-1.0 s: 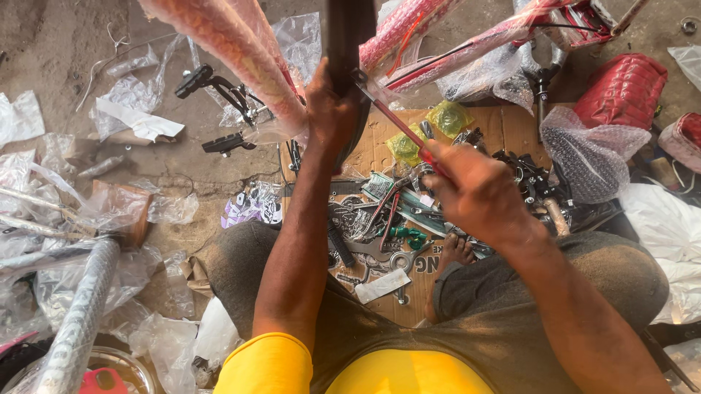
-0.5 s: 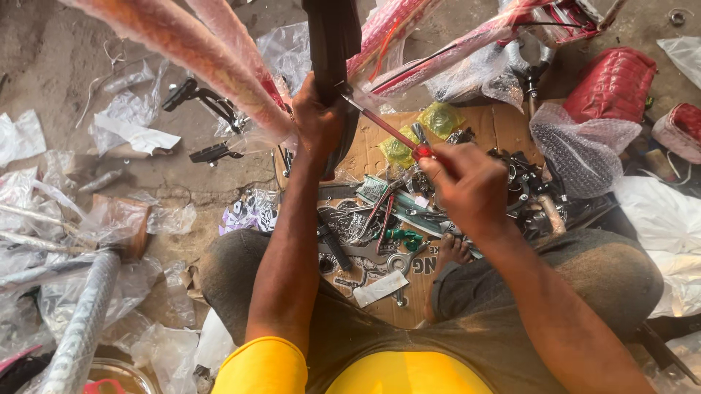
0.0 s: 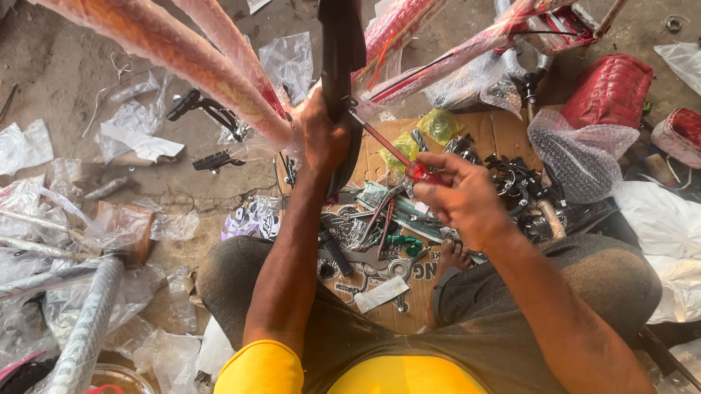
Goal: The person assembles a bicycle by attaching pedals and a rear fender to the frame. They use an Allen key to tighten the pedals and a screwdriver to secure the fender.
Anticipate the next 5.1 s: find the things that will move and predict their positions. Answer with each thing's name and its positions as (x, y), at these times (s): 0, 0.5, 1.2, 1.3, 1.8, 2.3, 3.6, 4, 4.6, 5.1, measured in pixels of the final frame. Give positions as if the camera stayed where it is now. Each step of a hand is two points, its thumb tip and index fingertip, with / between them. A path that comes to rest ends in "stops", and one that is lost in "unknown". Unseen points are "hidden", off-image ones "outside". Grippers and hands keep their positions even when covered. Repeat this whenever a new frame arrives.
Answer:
red-handled screwdriver: (403, 160) (445, 112) (409, 131) (412, 142) (419, 150) (418, 150) (414, 170) (412, 176) (425, 182) (428, 191)
black bicycle fender: (340, 68) (324, 76) (317, 67) (314, 73) (321, 67) (324, 60) (340, 57) (344, 56) (359, 69) (357, 76)
left hand: (340, 107)/(338, 89) (339, 81)/(329, 69) (358, 108)/(337, 84) (352, 103)/(332, 80) (354, 103)/(337, 76) (353, 105)/(339, 76) (350, 110)/(343, 96) (352, 110)/(344, 100) (360, 119)/(351, 103) (355, 122)/(353, 111)
right hand: (420, 189)/(419, 157) (437, 151)/(438, 125) (417, 165)/(422, 132) (429, 178)/(433, 141) (438, 190)/(443, 150) (448, 177)/(436, 157) (441, 188)/(436, 172) (435, 200)/(431, 178) (442, 202)/(436, 182) (431, 214)/(435, 183)

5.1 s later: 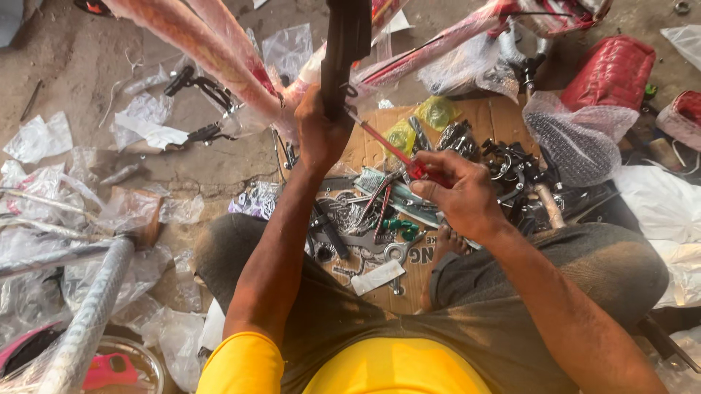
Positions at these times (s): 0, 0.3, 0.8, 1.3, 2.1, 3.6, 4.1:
red-handled screwdriver: (407, 162) (403, 165) (466, 138) (437, 129) (382, 112) (382, 112) hidden
black bicycle fender: (342, 55) (326, 81) (314, 94) (368, 79) (362, 9) (299, 6) (291, 26)
left hand: (342, 100)/(339, 90) (343, 103)/(335, 93) (335, 113)/(327, 103) (301, 153)/(310, 142) (239, 99)/(246, 96) (218, 107)/(222, 96) (219, 87)/(228, 69)
right hand: (413, 187)/(418, 158) (432, 170)/(412, 167) (455, 150)/(460, 133) (394, 162)/(392, 135) outside/(379, 5) (308, 40)/(294, 51) (303, 53)/(282, 55)

